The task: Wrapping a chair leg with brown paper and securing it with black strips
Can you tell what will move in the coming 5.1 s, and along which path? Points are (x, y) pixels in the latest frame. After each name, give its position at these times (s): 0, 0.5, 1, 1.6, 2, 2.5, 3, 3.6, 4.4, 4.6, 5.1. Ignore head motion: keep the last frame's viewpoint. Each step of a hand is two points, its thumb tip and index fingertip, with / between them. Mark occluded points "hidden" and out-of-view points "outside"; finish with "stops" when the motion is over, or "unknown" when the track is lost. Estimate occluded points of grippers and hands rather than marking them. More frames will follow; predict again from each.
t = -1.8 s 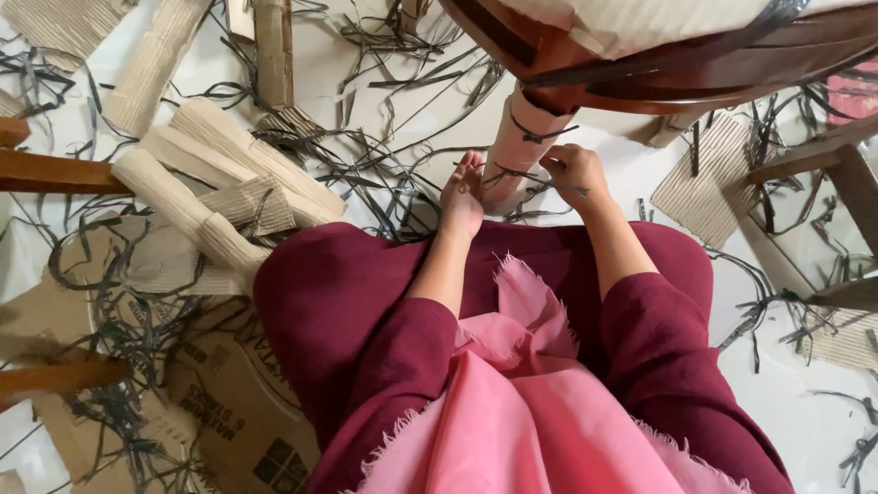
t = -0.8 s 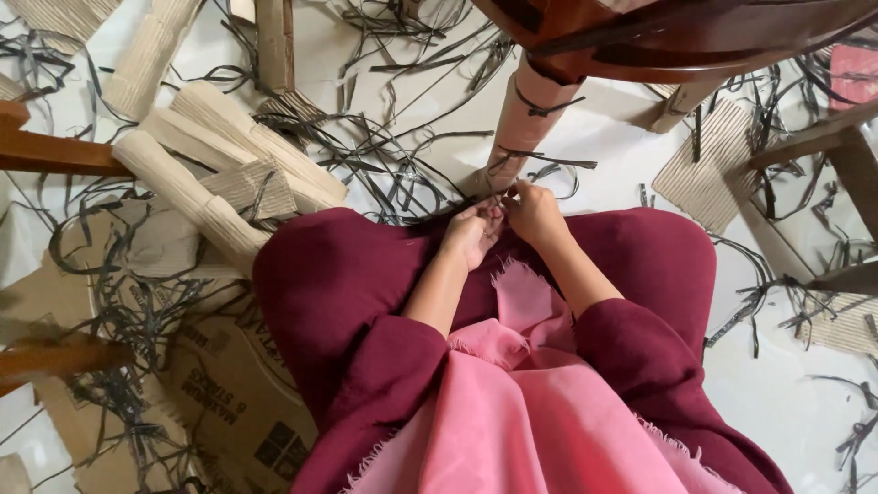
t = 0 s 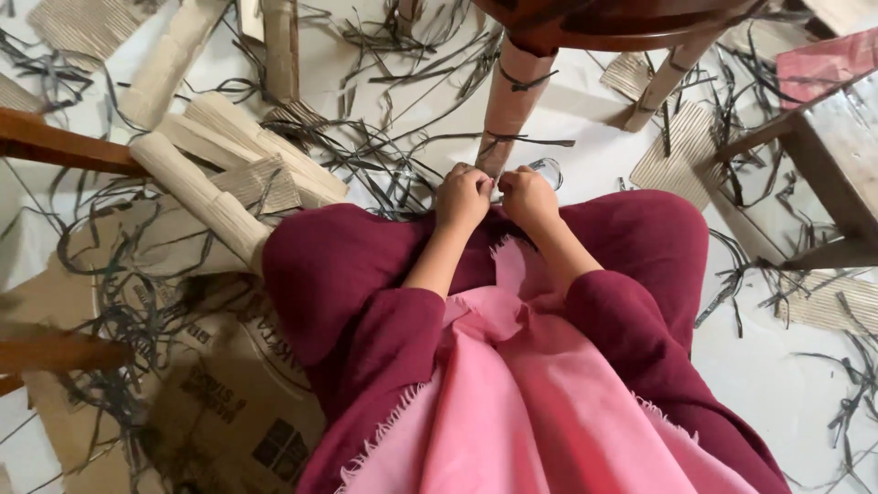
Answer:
black plastic strip: (495, 184) (493, 177) (490, 171) (493, 171) (493, 172) (485, 169) (478, 162) (479, 173) (487, 169) (488, 165) (485, 172)
left hand: (489, 182)/(486, 185) (457, 182)/(466, 184) (483, 166)/(484, 167) (484, 158)/(493, 158) (483, 162)/(492, 168) (489, 162)/(484, 150) (472, 150)/(471, 129) (482, 179)/(482, 177) (470, 170)/(481, 173) (480, 162)/(480, 167) (463, 167)/(470, 167)
right hand: (505, 185)/(504, 190) (495, 167)/(500, 167) (490, 188)/(488, 194) (493, 196)/(486, 192) (493, 188)/(485, 191) (492, 170)/(489, 172) (489, 164)/(481, 167) (483, 174)/(480, 173) (504, 167)/(509, 166) (501, 169)/(504, 168) (497, 176)/(495, 172)

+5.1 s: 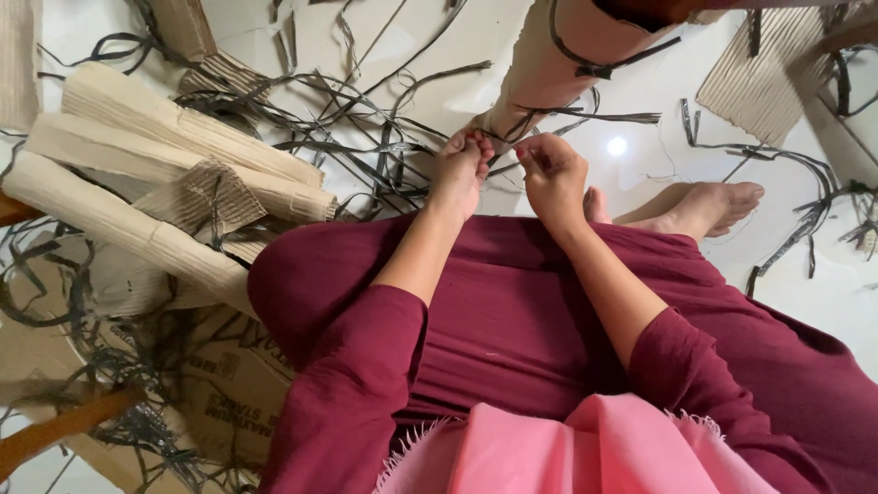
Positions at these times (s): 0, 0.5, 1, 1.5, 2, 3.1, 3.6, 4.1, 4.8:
left hand: (471, 136)/(482, 136) (476, 131)/(475, 133) (510, 155)/(505, 149) (508, 150)/(504, 142) (509, 141)/(506, 139) (513, 145)/(504, 137) (504, 146)/(502, 140) stops

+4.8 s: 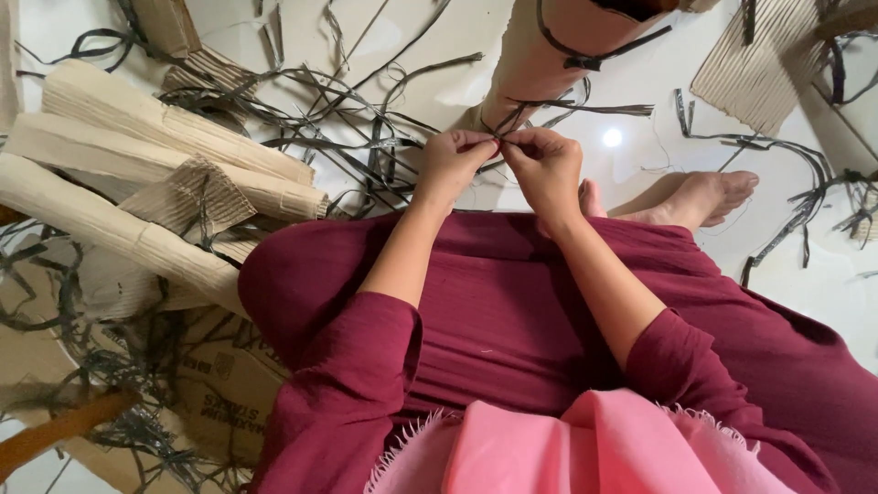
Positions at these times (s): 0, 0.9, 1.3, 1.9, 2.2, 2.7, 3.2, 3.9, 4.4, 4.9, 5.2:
dark wooden chair with paper-wrapped legs: (590, 27) (590, 27) (590, 27) (590, 27) (590, 27) (590, 27) (590, 27) (590, 27) (590, 27) (590, 27) outside
left hand: (496, 143)/(494, 142) (492, 143)/(491, 142) (490, 148)/(488, 150) (489, 143)/(488, 142) (488, 143)/(489, 140) (493, 140)/(494, 140) (481, 133)/(473, 136) (476, 164)/(473, 154) (539, 205)/(530, 215) (483, 154)/(468, 124) (489, 136)/(492, 86)
right hand: (505, 149)/(504, 141) (503, 144)/(502, 146) (499, 144)/(502, 142) (502, 142)/(526, 128) (502, 142)/(526, 127) (505, 147)/(519, 135) (523, 134)/(550, 127) (552, 148)/(556, 146) (524, 173)/(514, 171) (523, 172)/(554, 144) (481, 129)/(501, 135)

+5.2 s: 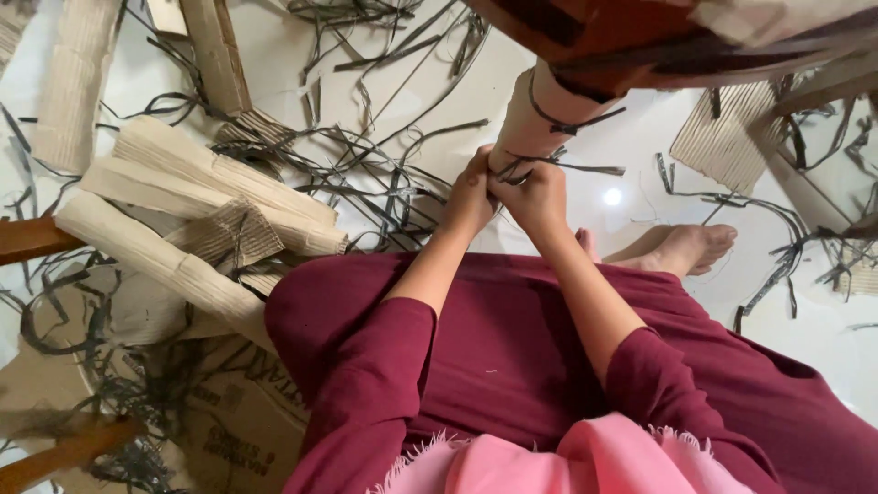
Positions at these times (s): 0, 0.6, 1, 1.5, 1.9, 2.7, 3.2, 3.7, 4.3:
dark wooden chair with paper-wrapped legs: (631, 48) (673, 23) (700, 8) (654, 53) (731, 14) (406, 63) stops
left hand: (497, 188)/(501, 147) (563, 188)/(566, 155) (612, 177)/(615, 149) (611, 191)/(613, 174) (609, 200)/(603, 163) (400, 426)/(396, 386) (371, 404)/(367, 376) (283, 449)/(291, 447) (84, 487)/(116, 492)
right hand: (490, 182)/(508, 187) (562, 174)/(589, 185) (608, 175)/(633, 164) (616, 180)/(627, 175) (618, 183)/(656, 154) (363, 308)/(381, 274) (268, 299)/(271, 278) (207, 384)/(180, 362) (180, 443)/(137, 449)

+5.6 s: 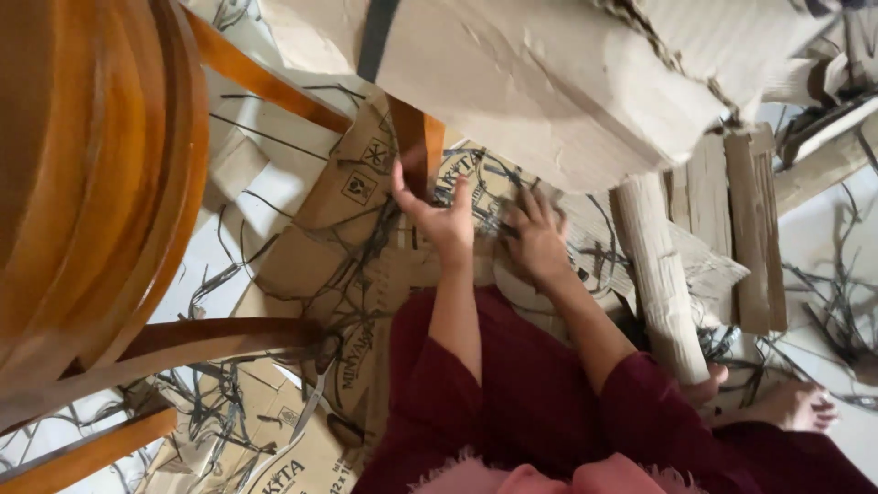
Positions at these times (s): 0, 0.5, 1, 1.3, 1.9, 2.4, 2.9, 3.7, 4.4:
orange wooden chair with cardboard-covered seat: (535, 75) (575, 67) (672, 76) (647, 67) outside outside outside outside (699, 105)
left hand: (464, 178)/(396, 164) (479, 162)/(450, 147) (530, 181)/(502, 161) (545, 176)/(520, 150) (577, 148)/(548, 104) (608, 115)/(574, 58) (627, 127)/(596, 65) (630, 195)/(604, 140) (615, 239)/(612, 209)
right hand: (502, 240)/(504, 206) (529, 246)/(529, 215) (594, 265)/(604, 229) (581, 263)/(596, 234) (531, 208)/(551, 164) (571, 212)/(588, 173) (602, 221)/(621, 183) (579, 210)/(600, 177) (590, 259)/(611, 241)

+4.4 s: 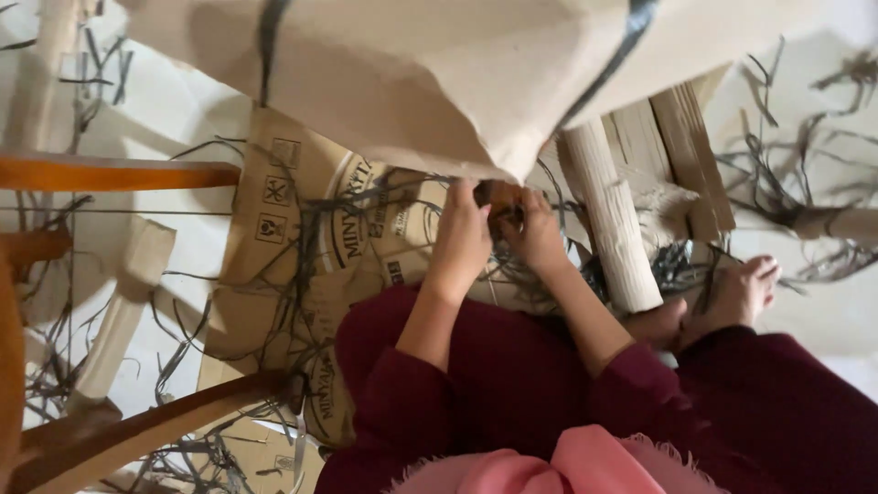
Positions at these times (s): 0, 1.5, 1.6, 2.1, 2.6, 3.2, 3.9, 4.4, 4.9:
orange wooden chair with cardboard-covered seat: (453, 75) (480, 105) stops
rolled brown corrugated paper: (610, 217) (606, 193) (614, 195) (613, 216) (547, 166) (507, 187) (513, 194) (505, 199) (508, 205)
black plastic strip: hidden hidden hidden hidden hidden (633, 152) (520, 159) (439, 185) (526, 174)
left hand: (491, 207)/(480, 179) (563, 253)/(563, 226) (568, 246)/(562, 215) (590, 253)/(585, 221) (524, 203)/(504, 196) (493, 189)/(481, 185) (507, 157)/(475, 127) (497, 140)/(480, 131) (510, 172)/(507, 172)
right hand: (503, 224)/(515, 199) (610, 239)/(621, 219) (619, 244)/(623, 230) (571, 230)/(581, 222) (524, 194)/(541, 180) (663, 171)/(665, 160) (494, 168)/(520, 136) (506, 173)/(525, 124) (518, 159)/(573, 130)

